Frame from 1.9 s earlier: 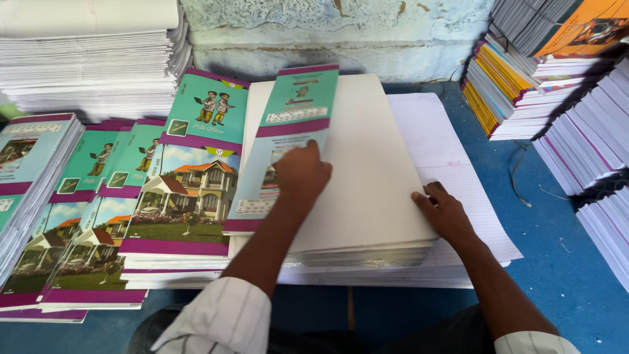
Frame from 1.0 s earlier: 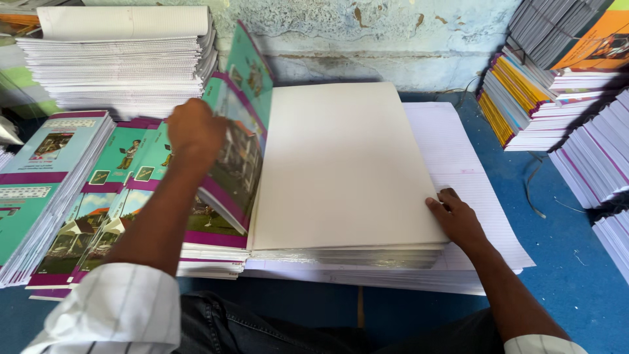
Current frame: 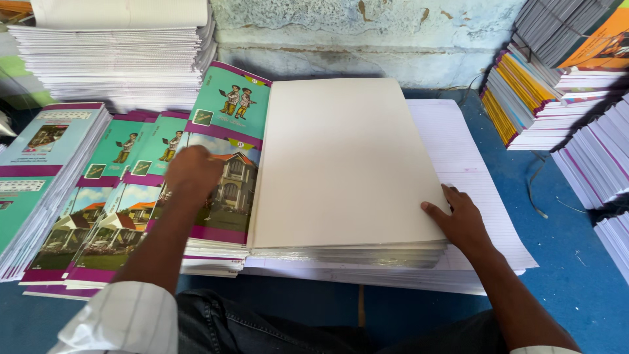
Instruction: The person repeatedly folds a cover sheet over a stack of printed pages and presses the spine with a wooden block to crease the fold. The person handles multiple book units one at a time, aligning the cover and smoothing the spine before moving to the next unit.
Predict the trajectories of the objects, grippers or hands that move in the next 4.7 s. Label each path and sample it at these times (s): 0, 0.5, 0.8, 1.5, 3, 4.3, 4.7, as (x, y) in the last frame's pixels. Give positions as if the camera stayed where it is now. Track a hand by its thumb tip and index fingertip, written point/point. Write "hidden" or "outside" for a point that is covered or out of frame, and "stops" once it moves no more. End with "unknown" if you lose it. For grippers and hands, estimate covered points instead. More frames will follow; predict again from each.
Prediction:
cover sheet with pages, white inside and teal outside: (342, 159) (344, 158) (345, 158) (347, 150) (379, 162) (362, 143) (351, 138)
left hand: (218, 165)/(210, 161) (267, 181)/(257, 186) (269, 181)/(257, 186) (263, 173)/(261, 179) (309, 181)/(297, 178) (321, 157)/(318, 172) (322, 161)/(317, 165)
right hand: (422, 204)/(442, 186) (430, 201)/(440, 188) (435, 198)/(444, 192) (446, 189)/(439, 186) (465, 170)/(458, 157) (336, 209)/(341, 180) (329, 198)/(332, 174)

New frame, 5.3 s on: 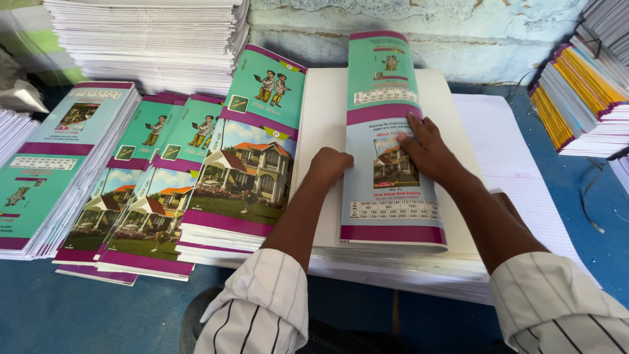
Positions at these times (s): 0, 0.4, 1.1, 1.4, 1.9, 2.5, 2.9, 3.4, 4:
cover sheet with pages, white inside and teal outside: (387, 136) (387, 139) (387, 142) (387, 143) (386, 144) (387, 150) (387, 144) (385, 138) (389, 138)
left hand: (350, 161)/(344, 168) (348, 166)/(338, 164) (343, 167)/(338, 162) (343, 167)/(338, 163) (343, 163)/(340, 162) (368, 182)/(358, 164) (372, 184)/(358, 156) (370, 184)/(362, 155) (368, 181)/(366, 158)
right hand: (401, 136)/(412, 116) (400, 143)/(411, 122) (393, 148)/(402, 125) (392, 150)/(403, 126) (391, 150)/(403, 127) (390, 156)/(400, 133) (390, 158)/(400, 138) (393, 159)/(401, 142) (473, 166)/(474, 162)

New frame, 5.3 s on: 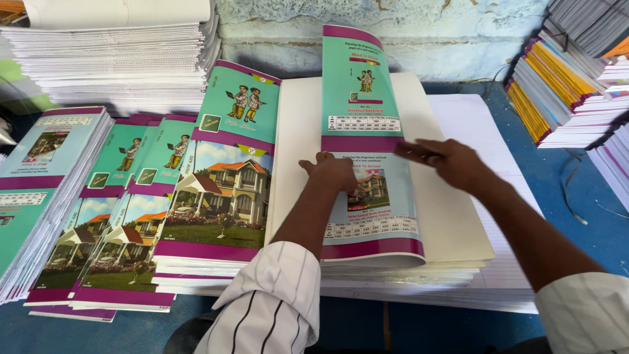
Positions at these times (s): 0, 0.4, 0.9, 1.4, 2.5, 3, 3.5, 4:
dark wooden block: (421, 153) (400, 165) (400, 139) (397, 113) (395, 71) (393, 71) (397, 93) (397, 120)
left hand: (355, 196)/(347, 168) (354, 193)/(348, 168) (356, 192)/(348, 167) (357, 191)/(350, 162) (360, 192)/(358, 156) stops
right hand: (430, 161)/(418, 140) (411, 172)/(397, 153) (411, 149)/(402, 131) (405, 124)/(401, 106) (402, 84)/(401, 72) (399, 85)/(398, 70) (402, 107)/(399, 90) (402, 132)/(398, 115)

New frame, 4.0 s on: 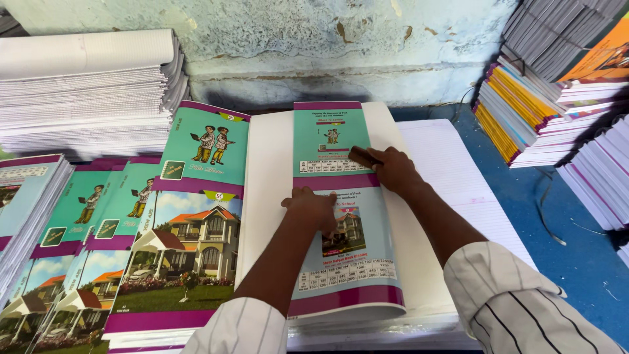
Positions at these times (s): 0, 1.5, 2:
dark wooden block: (368, 158) (378, 207) (385, 247)
left hand: (329, 236)/(332, 196) (345, 242)/(331, 208) (345, 239)/(332, 205)
right hand: (375, 166)/(369, 148) (388, 215)/(375, 195) (400, 253)/(376, 236)

